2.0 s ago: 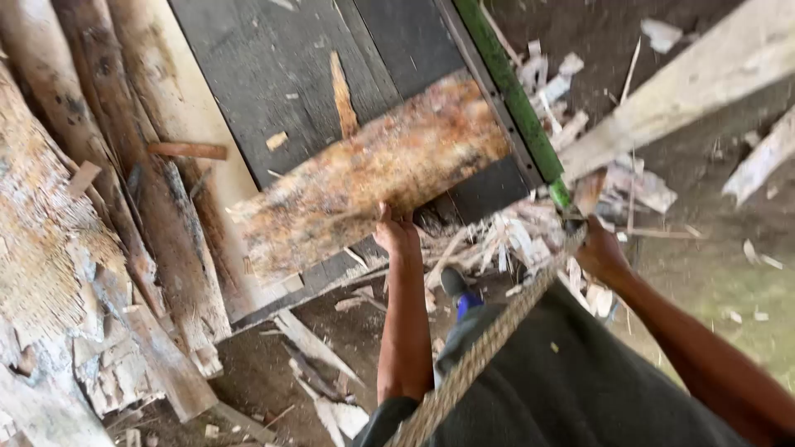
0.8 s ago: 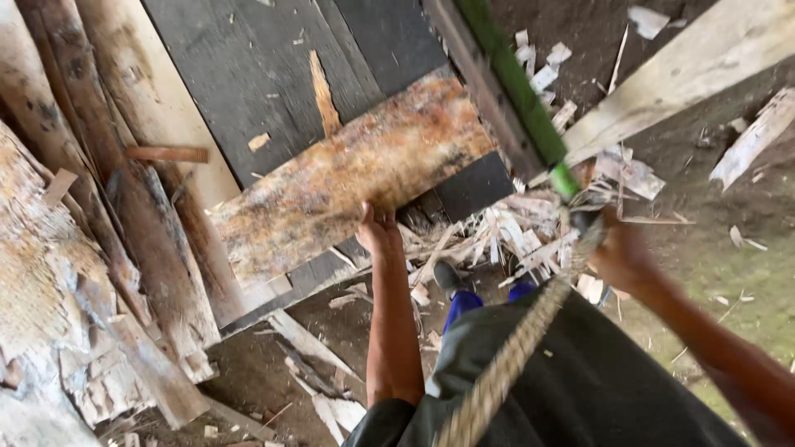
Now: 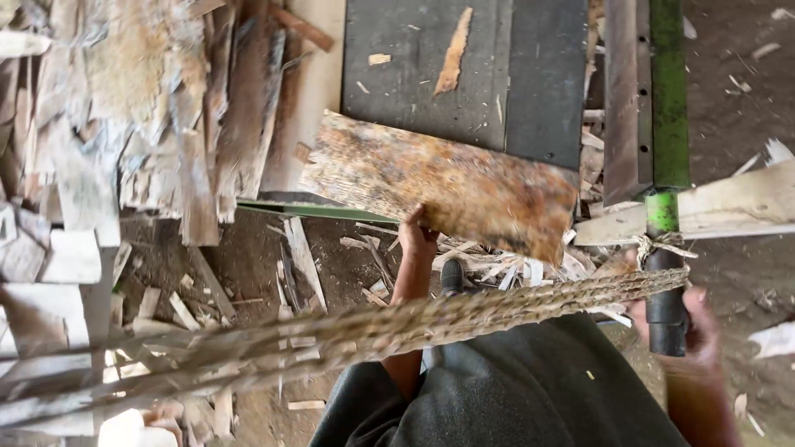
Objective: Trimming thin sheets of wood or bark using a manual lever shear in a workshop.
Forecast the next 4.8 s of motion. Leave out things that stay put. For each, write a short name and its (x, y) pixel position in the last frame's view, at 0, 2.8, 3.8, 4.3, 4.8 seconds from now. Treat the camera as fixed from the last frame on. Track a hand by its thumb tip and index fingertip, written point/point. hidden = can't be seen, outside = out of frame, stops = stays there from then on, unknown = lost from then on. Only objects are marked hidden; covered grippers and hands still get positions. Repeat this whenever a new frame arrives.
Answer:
large frayed veneer sheet with hole: (137, 43) (137, 43) (137, 43) (137, 43) outside
left hand: (419, 205)/(425, 203) (393, 329)/(395, 328) (283, 266)/(285, 261) (230, 207)/(231, 200) (249, 205)/(246, 192)

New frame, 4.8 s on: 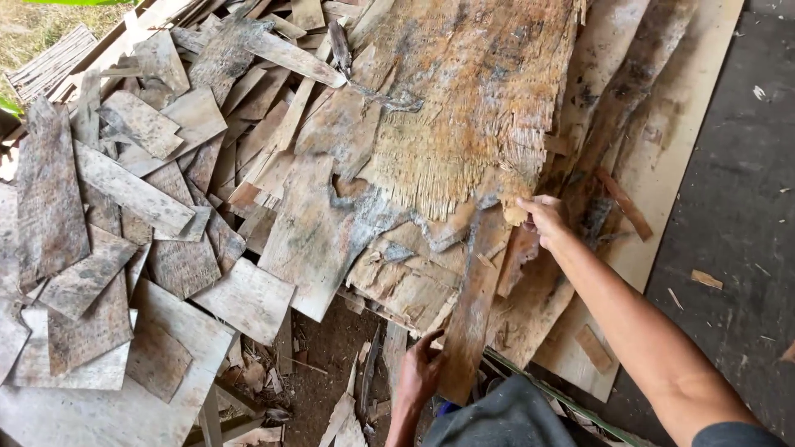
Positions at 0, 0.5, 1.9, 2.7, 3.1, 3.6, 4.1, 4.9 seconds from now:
large frayed veneer sheet with hole: (472, 81) (476, 83) (489, 49) (580, 227) (591, 276) (589, 306) (581, 314) (564, 297)
left hand: (441, 355)/(438, 333) (445, 291)/(441, 279) (449, 166)/(454, 173) (512, 337)/(517, 336) (522, 377)/(521, 373) (455, 416)/(448, 398) (549, 369)/(528, 320) (538, 361)/(489, 331)
right hand: (517, 202)/(525, 207) (531, 174)/(544, 171) (504, 165)/(510, 167) (654, 412)/(672, 392) outside outside outside outside

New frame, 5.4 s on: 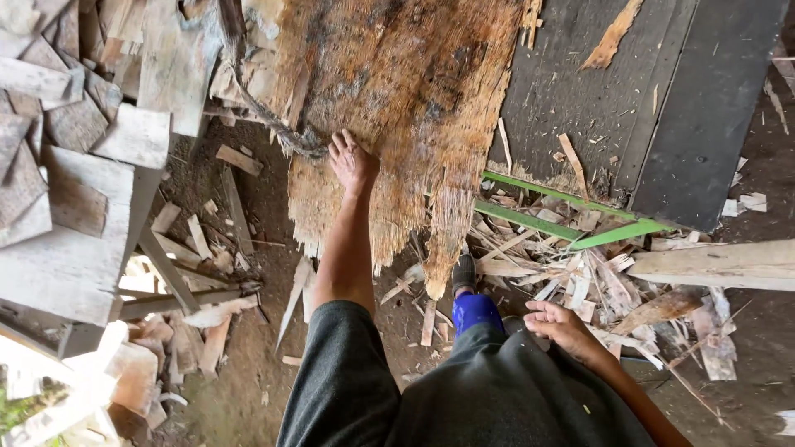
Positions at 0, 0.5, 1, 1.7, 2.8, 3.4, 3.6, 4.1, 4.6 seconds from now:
narrow orange veneer piece: hidden hidden (446, 45) (446, 45) (464, 45) (467, 31) (529, 8) (675, 79) (605, 124)
left hand: (379, 142)/(339, 128) (384, 150)/(352, 130) (396, 165)/(347, 138) (396, 168)/(346, 139) (399, 177)/(352, 148) (403, 158)/(353, 143) (422, 174)/(397, 136) (526, 202)/(537, 209) (525, 191)/(531, 178)
right hand: (530, 322)/(528, 305) (521, 271)/(517, 260) (461, 137)/(466, 132) (436, 139)/(451, 133) (499, 92)/(518, 81) (491, 49)/(512, 46) (537, 24)/(559, 12) (693, 97)/(716, 60) (609, 256)/(628, 246)

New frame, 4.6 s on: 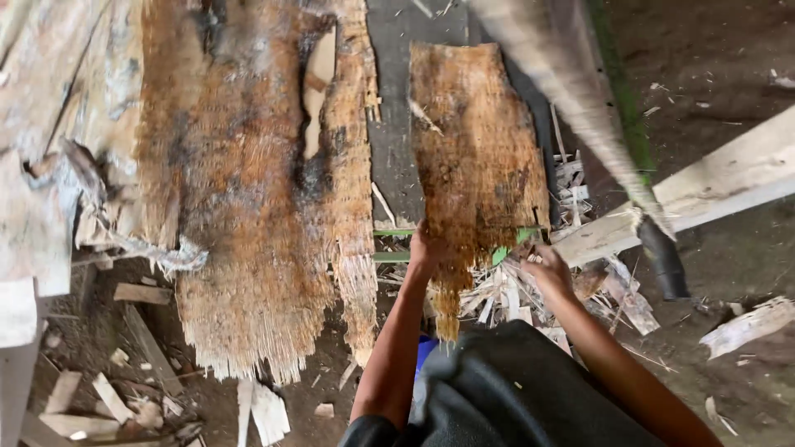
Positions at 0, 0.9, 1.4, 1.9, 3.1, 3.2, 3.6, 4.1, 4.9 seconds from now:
green shear lever with blade: (615, 106) (631, 145) (616, 143) (571, 167) (609, 150) (613, 148) (608, 142) (601, 146) (617, 146)
narrow orange veneer piece: (475, 155) (530, 160) (526, 146) (516, 137) (488, 142) (492, 138) (512, 121) (509, 143) (513, 136)
left hand: (440, 228)/(441, 216) (495, 244)/(486, 215) (499, 224)/(496, 208) (498, 229)/(491, 207) (518, 207)/(511, 189) (513, 198)/(510, 186) (473, 180)/(475, 168) (491, 198)/(480, 185) (491, 183)/(479, 171)
right hand: (524, 258)/(536, 244) (643, 318)/(653, 284) (627, 316)/(643, 291) (579, 319)/(590, 298) (624, 311)/(640, 287) (623, 311)/(642, 283) (617, 311)/(624, 282) (620, 306)/(632, 281) (647, 301)/(650, 281)

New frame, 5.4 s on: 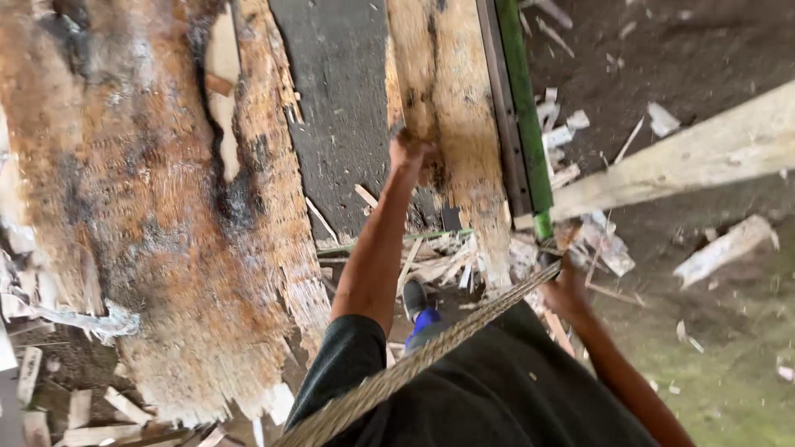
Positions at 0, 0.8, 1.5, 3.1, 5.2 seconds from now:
green shear lever with blade: (519, 118) (552, 111) (557, 117) (542, 121) (534, 93)
large frayed veneer sheet with hole: (168, 180) (168, 180) (168, 180) (168, 180) (186, 218)
narrow orange veneer piece: (453, 99) (367, 149) (371, 143) (389, 172) hidden
left hand: (430, 145)/(420, 136) (380, 172)/(383, 168) (389, 163)/(384, 164) (401, 212)/(400, 211) (344, 285)/(310, 271)
right hand: (540, 279)/(553, 251) (582, 297)/(590, 251) (588, 286)/(595, 261) (573, 284)/(578, 266) (638, 196)/(621, 189)

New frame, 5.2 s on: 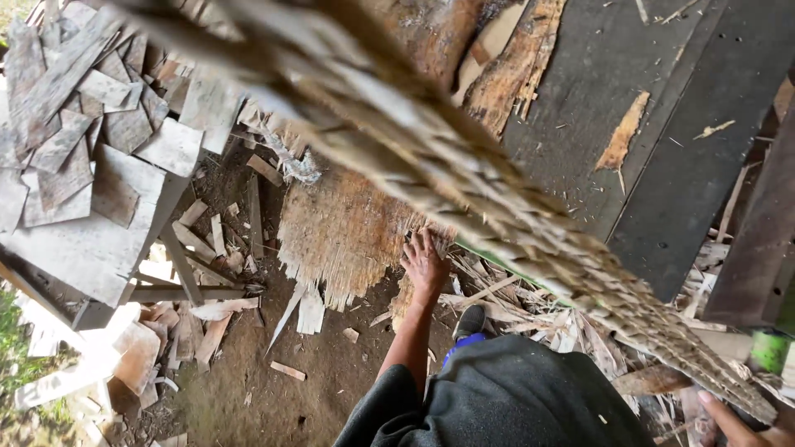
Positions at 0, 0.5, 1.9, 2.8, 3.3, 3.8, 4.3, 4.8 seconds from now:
green shear lever with blade: (770, 236) outside outside stops
large frayed veneer sheet with hole: (397, 118) (392, 103) (480, 108) (491, 136) (519, 124) (680, 125) (591, 136) (575, 157)
left hand: (438, 260)/(423, 227) (396, 253)/(378, 242) (429, 324)/(431, 316) (432, 254)/(438, 252) (489, 264)/(523, 272) (511, 232)/(532, 230) (494, 237)/(490, 239) (489, 235)/(487, 238)
right hand: (774, 396)/(762, 376) (698, 393)/(705, 384) (541, 277)/(551, 274) (409, 214)/(444, 175) (478, 191)/(479, 191) (718, 219)/(719, 199) (621, 256)/(656, 254) (697, 387)/(678, 363)

